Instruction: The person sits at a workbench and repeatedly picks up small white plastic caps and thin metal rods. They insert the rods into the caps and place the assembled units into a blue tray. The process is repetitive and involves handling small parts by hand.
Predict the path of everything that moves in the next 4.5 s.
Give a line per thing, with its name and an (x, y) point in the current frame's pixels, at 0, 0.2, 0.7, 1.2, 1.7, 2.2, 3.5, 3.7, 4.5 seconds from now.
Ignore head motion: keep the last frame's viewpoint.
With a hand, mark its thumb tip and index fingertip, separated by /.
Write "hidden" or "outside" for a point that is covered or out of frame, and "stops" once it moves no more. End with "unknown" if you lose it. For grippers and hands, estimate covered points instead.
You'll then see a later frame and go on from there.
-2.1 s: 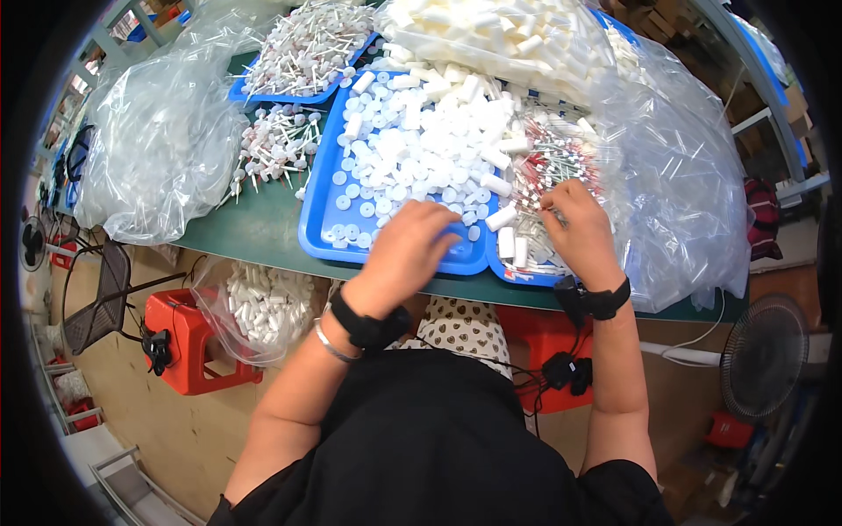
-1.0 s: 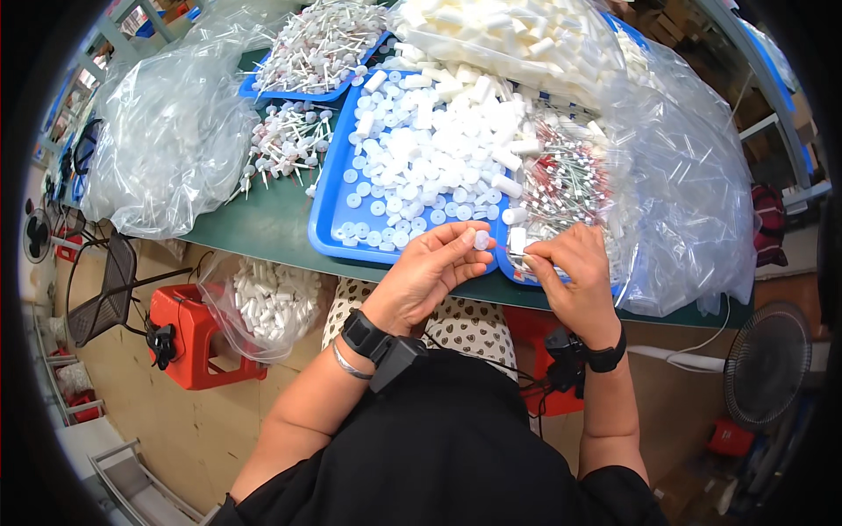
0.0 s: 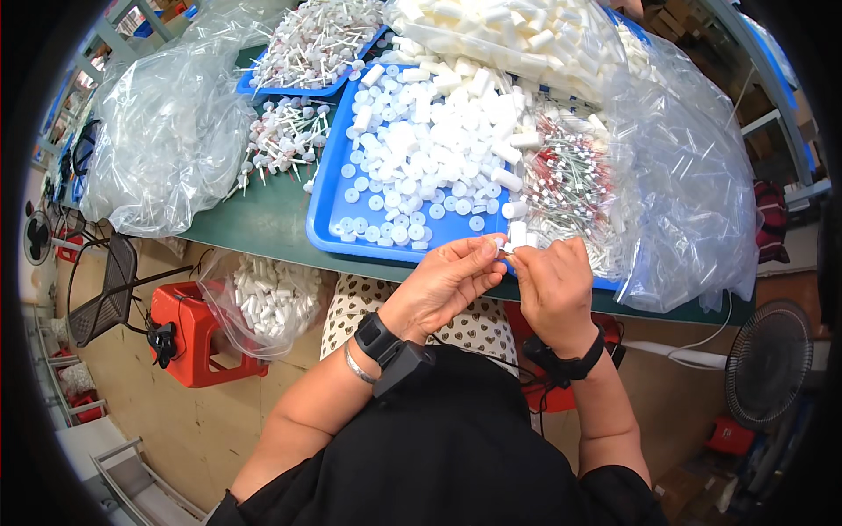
white plastic cap: (497, 242) (505, 249) (477, 227) (470, 226) (471, 226) (467, 225) (465, 208) hidden hidden
thin metal rod: (507, 254) (509, 257) (499, 247) (493, 240) (493, 240) (491, 240) (484, 222) hidden hidden
left hand: (487, 243)/(502, 241) (493, 245)/(506, 247) (465, 222)/(479, 222) (458, 219)/(473, 219) (459, 218)/(473, 219) (456, 218)/(470, 220) (450, 210)/(458, 194) (306, 129)/(300, 116) (461, 218)/(462, 200)
right hand: (517, 261)/(522, 257) (520, 263)/(522, 259) (570, 244)/(562, 235) (559, 257)/(559, 247) (561, 255)/(563, 243) (557, 248)/(561, 245) (536, 245)/(530, 249) (582, 219)/(584, 212) (566, 214)/(566, 198)

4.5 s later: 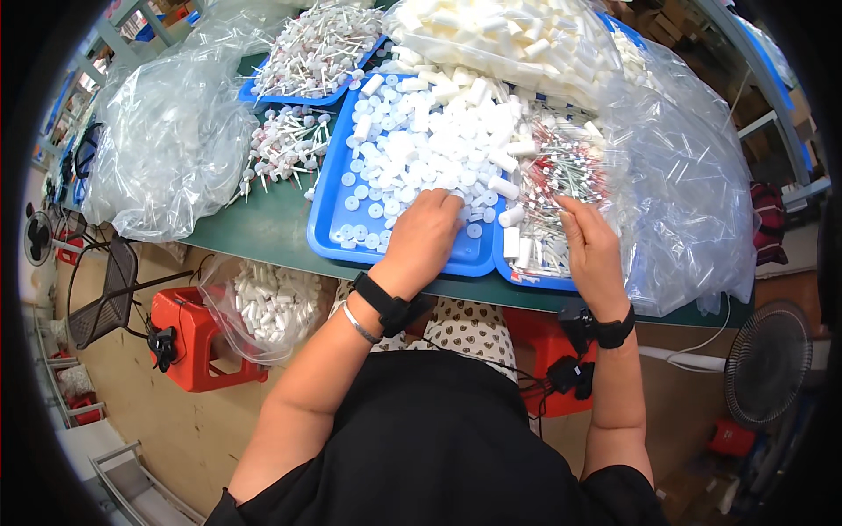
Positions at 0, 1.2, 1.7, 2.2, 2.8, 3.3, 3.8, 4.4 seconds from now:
white plastic cap: hidden (483, 244) (499, 255) (471, 236) (478, 238) (485, 236) (482, 238) (459, 218)
thin metal rod: hidden (509, 258) (506, 262) (494, 254) (502, 255) (507, 249) (506, 251) (478, 232)
left hand: (459, 225)/(460, 208) (476, 241)/(490, 238) (487, 253)/(506, 252) (455, 228)/(471, 231) (464, 233)/(479, 230) (474, 232)/(488, 228) (470, 235)/(484, 230) (443, 220)/(452, 207)
right hand: (562, 220)/(562, 205) (521, 261)/(524, 254) (508, 267)/(512, 263) (565, 262)/(568, 259) (560, 258)/(562, 259) (539, 269)/(545, 263) (533, 266)/(539, 259) (528, 238)/(527, 233)

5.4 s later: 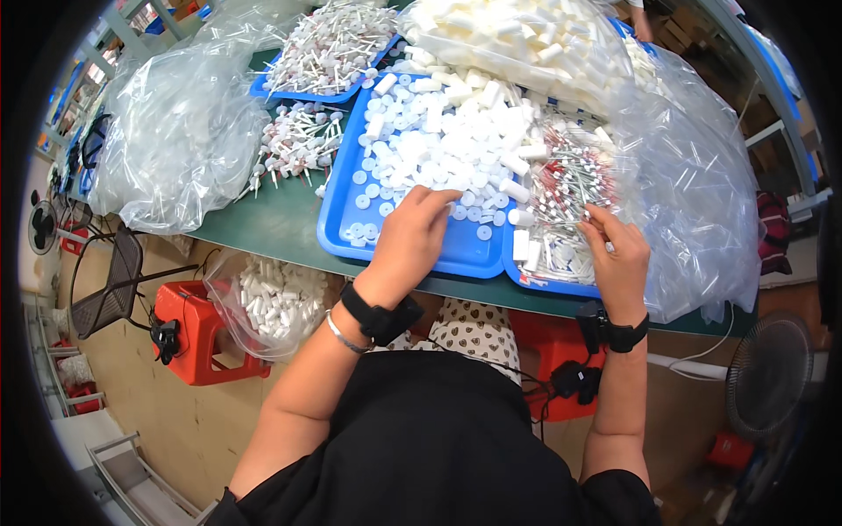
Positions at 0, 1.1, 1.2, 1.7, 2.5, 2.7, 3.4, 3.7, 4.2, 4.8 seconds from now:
white plastic cap: hidden (508, 259) (510, 260) (483, 238) (496, 242) (492, 240) (510, 254) (375, 165) hidden hidden
thin metal rod: hidden (519, 266) (517, 266) (505, 259) (517, 257) (512, 254) (521, 263) (393, 175) hidden hidden
thin metal rod: hidden hidden hidden hidden hidden hidden hidden hidden (585, 223) (558, 240)
left hand: (450, 215)/(457, 199) (496, 256)/(511, 257) (498, 260)/(515, 259) (470, 233)/(488, 237) (483, 236)/(500, 237) (480, 235)/(495, 234) (500, 256)/(512, 244) (367, 172)/(373, 156) (467, 238)/(473, 218) (482, 237)/(482, 230)
right hand: (584, 227)/(590, 213) (525, 271)/(530, 269) (518, 273)/(522, 271) (572, 254)/(573, 248) (547, 278)/(552, 271) (546, 280)/(551, 272) (533, 257)/(520, 273) (562, 234)/(565, 224) (576, 227)/(582, 219) (552, 247)/(558, 239)

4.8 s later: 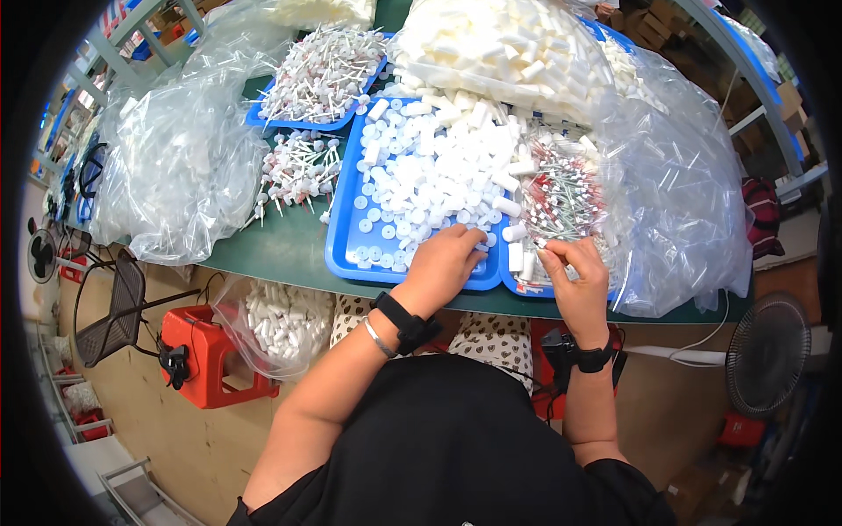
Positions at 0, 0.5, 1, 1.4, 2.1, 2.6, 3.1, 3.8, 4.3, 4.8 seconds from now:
white plastic cap: hidden (483, 243) (479, 253) (488, 260) (503, 277) (490, 260) (487, 250) (503, 271) (492, 273) hidden
thin metal rod: (549, 249) (530, 271) (515, 279) (517, 279) (509, 282) (511, 276) (506, 262) (511, 278) (498, 278) hidden
left hand: (478, 251)/(478, 244) (478, 242)/(484, 234) (462, 242)/(488, 253) (478, 257)/(491, 263) (493, 267)/(504, 272) (479, 253)/(493, 257) (477, 249)/(490, 244) (493, 273)/(503, 263) (486, 271)/(493, 266) (357, 196)/(341, 174)
right hand: (543, 256)/(548, 248) (528, 276)/(533, 270) (513, 285)/(518, 281) (515, 282)/(522, 283) (513, 287)/(517, 285) (554, 269)/(560, 267) (533, 281)/(540, 275) (519, 275)/(509, 282) (499, 290)/(498, 285) (571, 239)/(572, 237)

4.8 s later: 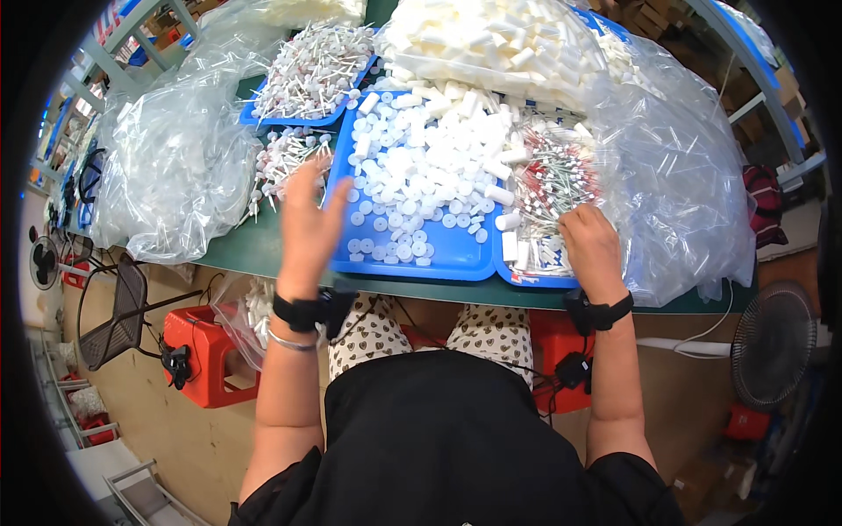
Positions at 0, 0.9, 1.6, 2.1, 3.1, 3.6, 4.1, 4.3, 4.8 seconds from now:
white plastic cap: hidden (488, 269) (485, 258) (479, 259) (485, 265) (490, 269) (473, 253) (474, 253) (472, 244)
thin metal rod: hidden (532, 255) (537, 252) (534, 259) (508, 271) (497, 274) (495, 272) (496, 266) (495, 256)
left hand: (347, 190)/(330, 169) (472, 262)/(494, 259) (469, 252)/(485, 249) (465, 251)/(480, 249) (477, 261)/(488, 257) (480, 268)/(495, 266) (462, 248)/(476, 248) (464, 249)/(477, 247) (461, 239)/(475, 234)
right hand: (567, 227)/(568, 225) (546, 251)/(539, 244) (549, 250)/(544, 244) (544, 257)/(540, 249) (509, 278)/(515, 269) (503, 281)/(505, 276) (553, 261)/(558, 259) (557, 257)/(562, 262) (532, 273)/(535, 268)

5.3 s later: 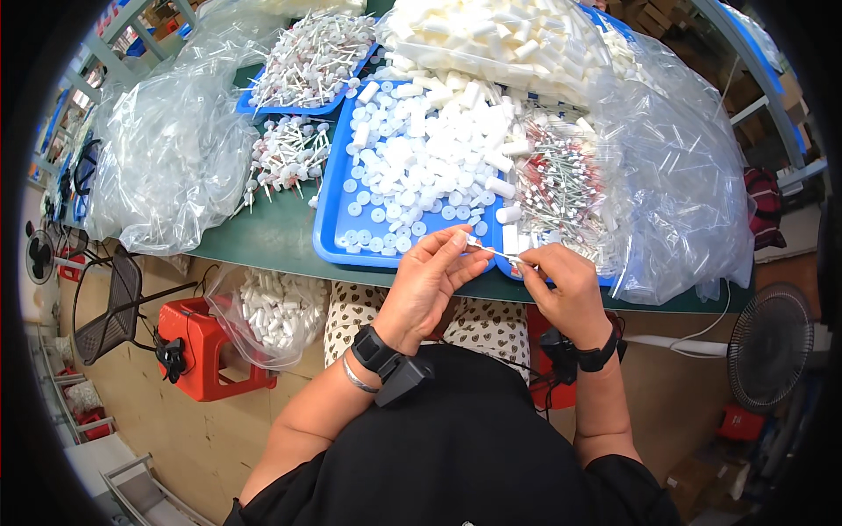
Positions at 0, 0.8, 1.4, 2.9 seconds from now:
left hand: (458, 235)/(472, 230) (294, 160)/(270, 142) (433, 248)/(431, 243) (479, 246)/(494, 243)
right hand: (525, 266)/(528, 261) (563, 220)/(567, 216) (586, 210)/(587, 212) (514, 264)/(515, 254)

